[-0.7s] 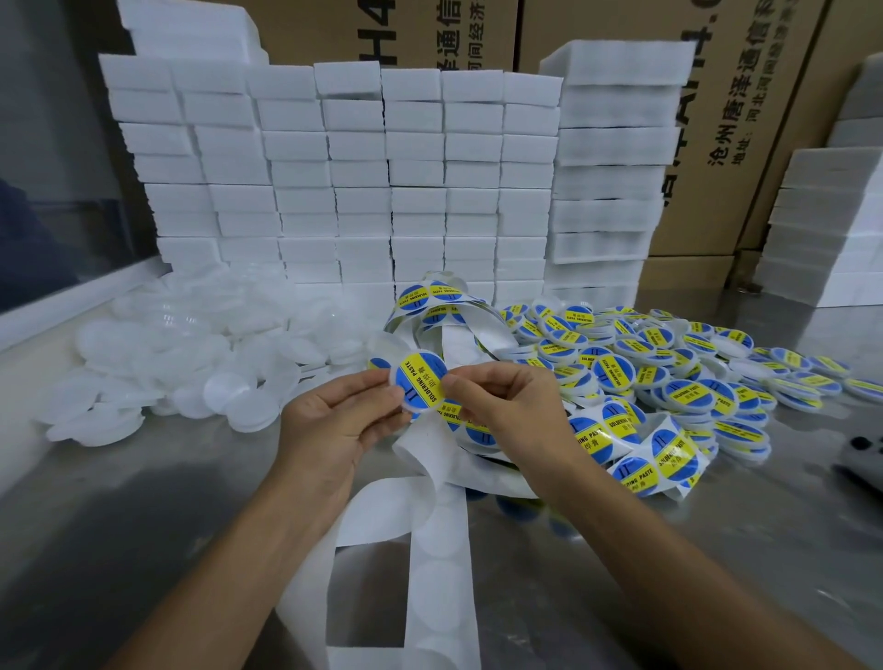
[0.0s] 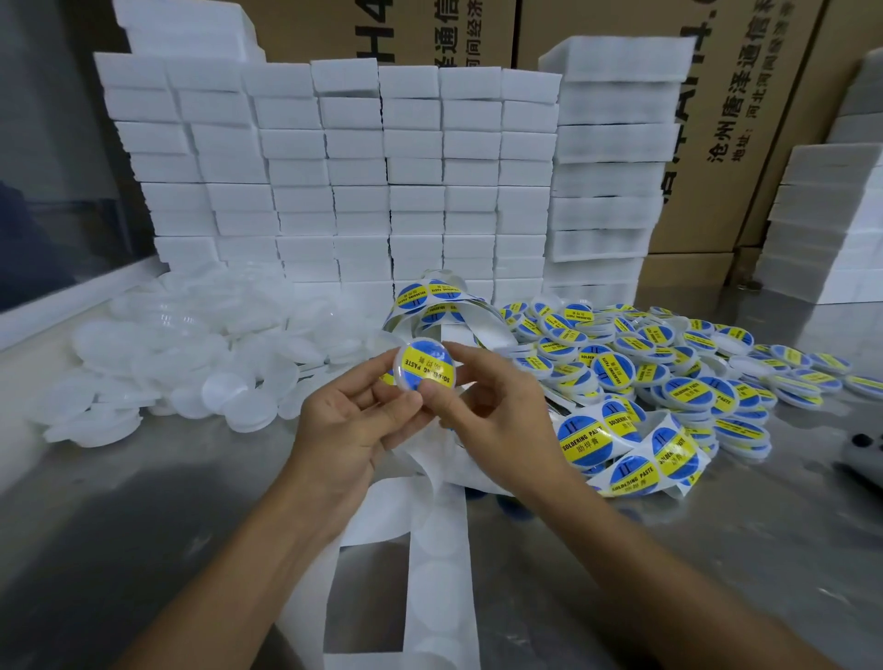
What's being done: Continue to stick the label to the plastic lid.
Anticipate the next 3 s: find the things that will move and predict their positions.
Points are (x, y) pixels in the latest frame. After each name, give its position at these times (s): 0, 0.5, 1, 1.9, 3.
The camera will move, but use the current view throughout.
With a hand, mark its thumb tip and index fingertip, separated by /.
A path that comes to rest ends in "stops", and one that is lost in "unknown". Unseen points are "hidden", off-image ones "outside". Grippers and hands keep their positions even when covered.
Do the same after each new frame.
round plastic lid with blue and yellow label: (425, 367) (452, 404) (441, 401) (416, 391) hidden
left hand: (414, 398)/(411, 351) (444, 432)/(449, 380) (419, 405)/(445, 385) (408, 396)/(408, 381) (397, 415)/(403, 419)
right hand: (422, 385)/(434, 352) (446, 360)/(481, 402) (444, 371)/(479, 408) (419, 404)/(427, 369) (565, 329)/(571, 333)

